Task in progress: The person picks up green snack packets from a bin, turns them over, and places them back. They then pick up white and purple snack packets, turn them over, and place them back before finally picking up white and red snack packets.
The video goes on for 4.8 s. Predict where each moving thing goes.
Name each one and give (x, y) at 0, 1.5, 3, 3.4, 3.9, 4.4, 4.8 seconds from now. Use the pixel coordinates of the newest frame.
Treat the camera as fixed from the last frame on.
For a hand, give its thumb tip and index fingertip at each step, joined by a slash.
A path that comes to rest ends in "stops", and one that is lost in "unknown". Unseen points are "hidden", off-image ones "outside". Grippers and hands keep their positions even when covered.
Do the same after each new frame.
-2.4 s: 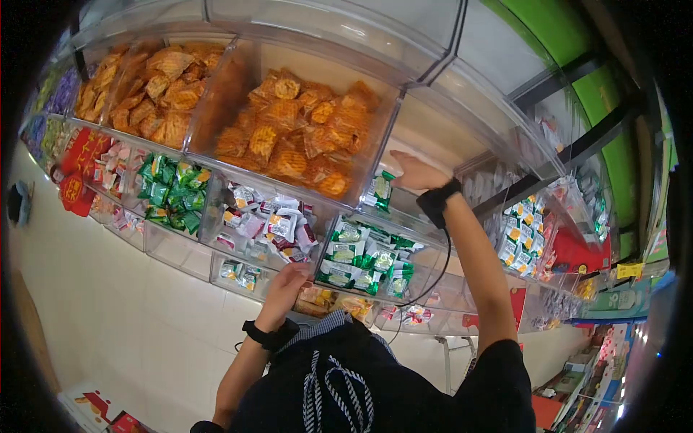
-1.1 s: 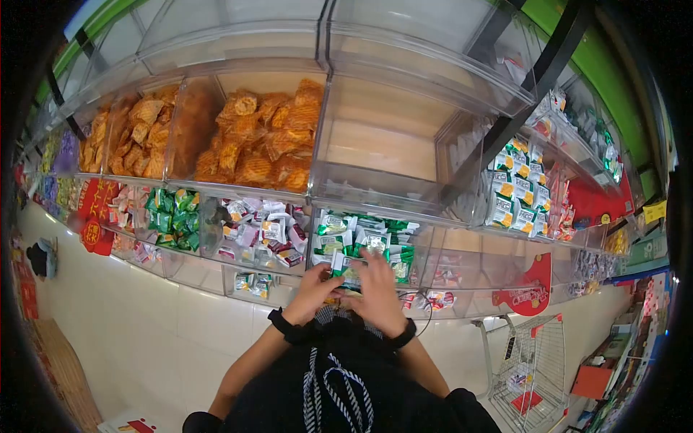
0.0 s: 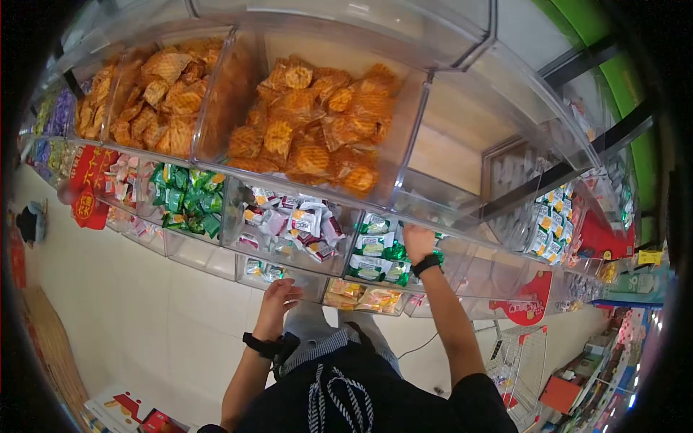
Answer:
left hand: (288, 285)/(293, 282) (228, 387)/(228, 383) (188, 333)/(188, 326) (233, 286)/(235, 280) (224, 253)/(228, 249) (217, 223)/(224, 220) (231, 207)/(238, 204)
right hand: (409, 229)/(410, 222) (381, 363)/(385, 363) (201, 393)/(201, 378) (225, 355)/(232, 332) (291, 242)/(301, 234) (303, 228)/(332, 208) (311, 231)/(330, 210)

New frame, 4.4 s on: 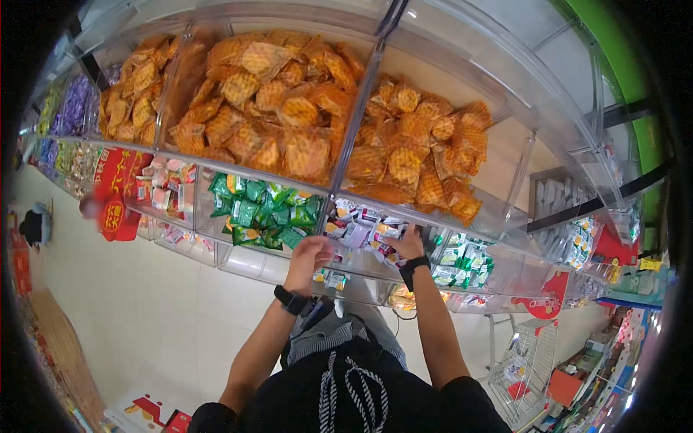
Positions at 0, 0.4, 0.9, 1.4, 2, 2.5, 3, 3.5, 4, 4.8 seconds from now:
bunch of white and purple snack packets: hidden hidden (398, 256) (371, 230) (337, 217) (328, 218) (309, 222) (285, 241) (290, 247) (299, 256)
left hand: (319, 244)/(324, 240) (333, 226)/(339, 223) (375, 251)/(376, 247) (369, 233)/(370, 238) (330, 224)/(332, 233) (319, 226)/(323, 236) (299, 234)/(307, 245) (275, 247)/(283, 239) (284, 260)/(290, 257) (288, 260)/(294, 259)
right hand: (384, 240)/(409, 220) (391, 242)/(407, 223) (401, 250)/(403, 241) (382, 284)/(403, 266) (352, 309)/(355, 289) (359, 309)/(352, 292) (382, 274)/(384, 262) (380, 239)/(408, 221) (517, 381)/(527, 343) (613, 344)/(648, 285)

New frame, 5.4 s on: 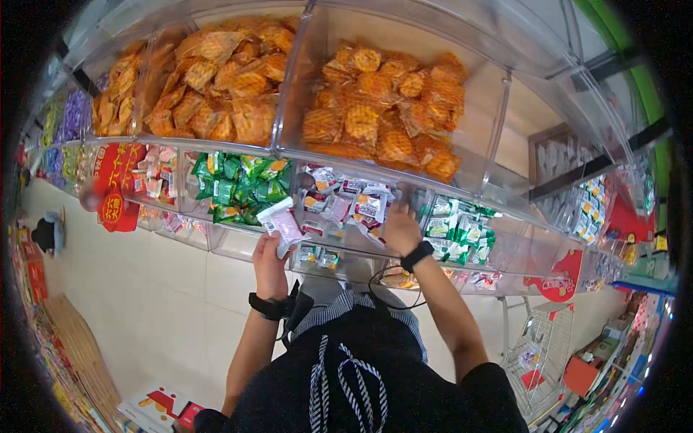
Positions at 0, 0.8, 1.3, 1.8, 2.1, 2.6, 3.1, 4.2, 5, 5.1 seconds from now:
bunch of white and purple snack packets: (281, 224) (287, 230) (289, 235) (313, 244) (344, 248) (372, 244) (378, 253) (311, 263) (275, 266) (282, 264)
left hand: (275, 234)/(278, 232) (288, 244)/(286, 240) (291, 251)/(288, 237) (307, 252)/(307, 239) (326, 263)/(341, 243) (355, 261)/(344, 222) (373, 274)/(359, 228) (317, 266)/(298, 242) (277, 271)/(266, 250) (282, 266)/(268, 244)
right hand: (373, 227)/(392, 209) (360, 201)/(368, 198) (360, 224)/(369, 209) (386, 220)/(386, 206) (421, 265)/(411, 235) (421, 281)/(422, 248) (423, 275)/(423, 244) (334, 266)/(340, 252) (364, 183)/(374, 174) (365, 197)/(379, 183)

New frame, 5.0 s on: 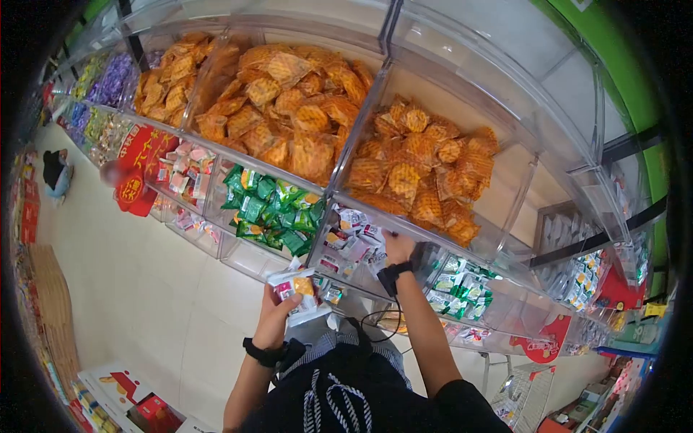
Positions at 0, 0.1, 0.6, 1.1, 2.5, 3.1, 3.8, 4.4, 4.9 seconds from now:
bunch of white and purple snack packets: (297, 292) (304, 293) (354, 299) (394, 306) (390, 321) (383, 330) (373, 351) (404, 327) (504, 275)
white and purple snack packet: hidden (392, 239) (422, 314) (459, 330) (404, 326) (396, 326) (389, 335) (483, 338) (519, 355)
left hand: (300, 298)/(289, 276) (306, 294)/(293, 271) (359, 301)/(337, 267) (403, 308)/(380, 263) (379, 308)/(382, 274) (387, 322)/(397, 272) (359, 349)/(387, 302) (382, 329)/(418, 289) (526, 285)/(518, 216)
right hand: (383, 230)/(393, 223) (383, 244)/(398, 233) (432, 324)/(430, 285) (474, 345)/(470, 305) (408, 341)/(409, 337) (409, 344)/(403, 337) (397, 357)/(381, 356) (481, 344)/(499, 338) (519, 357)/(527, 353)

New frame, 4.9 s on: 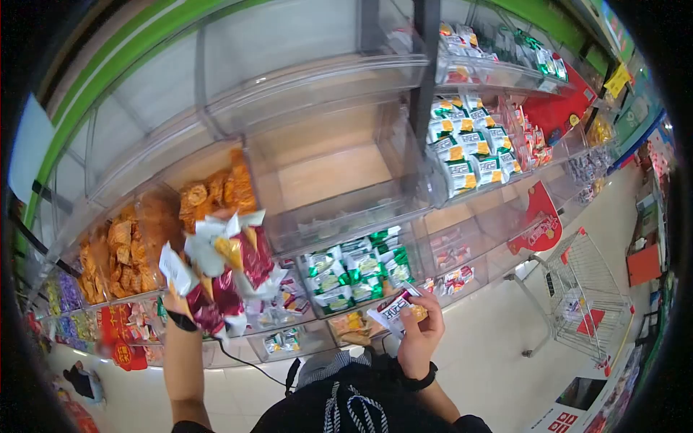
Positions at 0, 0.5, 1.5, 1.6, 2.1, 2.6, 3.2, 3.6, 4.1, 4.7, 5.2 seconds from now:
bunch of white and purple snack packets: (222, 273) (332, 168) (319, 182) (318, 182) (294, 188) stops
white and purple snack packet: (398, 311) (481, 268) (473, 244) (471, 243) (469, 242) (451, 245) (288, 270) (308, 213) (312, 217) stops
left hand: (194, 278)/(211, 219) (337, 180)/(322, 138) (327, 217)/(330, 165) (335, 220)/(339, 170) (304, 227)/(310, 177) (343, 201)/(335, 175) (276, 312)/(272, 292) (248, 351)/(249, 346) (242, 372)/(246, 369) (241, 376)/(247, 373) (237, 384)/(242, 382)
right hand: (404, 312)/(413, 300) (484, 266)/(486, 260) (476, 241)/(478, 236) (473, 239)/(475, 235) (472, 239)/(474, 234) (448, 243)/(463, 209) (303, 275)/(289, 248) (314, 212)/(311, 204) (309, 205)/(296, 201) (241, 313)/(238, 306) (245, 286)/(257, 262)

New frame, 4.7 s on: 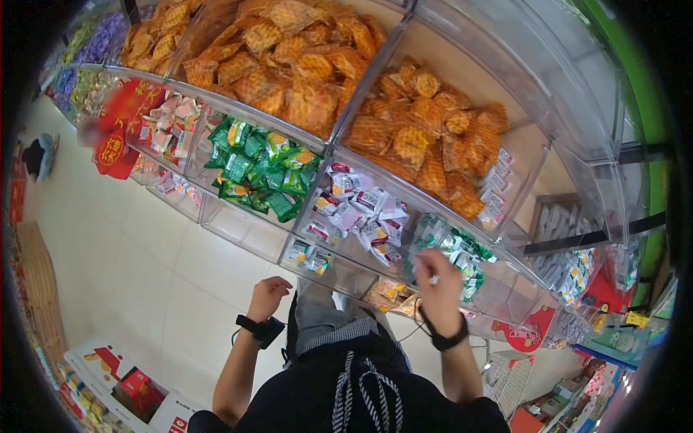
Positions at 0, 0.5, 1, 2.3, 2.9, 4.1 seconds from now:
handful of white and maroon snack packets: hidden hidden hidden (356, 223) (352, 223) (472, 274)
left hand: (282, 288)/(289, 288) (268, 294)/(274, 293) (266, 306)/(272, 306) (275, 292)/(283, 290) (282, 300)/(289, 296) (413, 298)/(428, 268)
right hand: (421, 265)/(424, 255) (361, 197)/(383, 183) (352, 201)/(382, 179) (341, 229)/(361, 195) (345, 235)/(352, 198) (487, 288)/(458, 253)

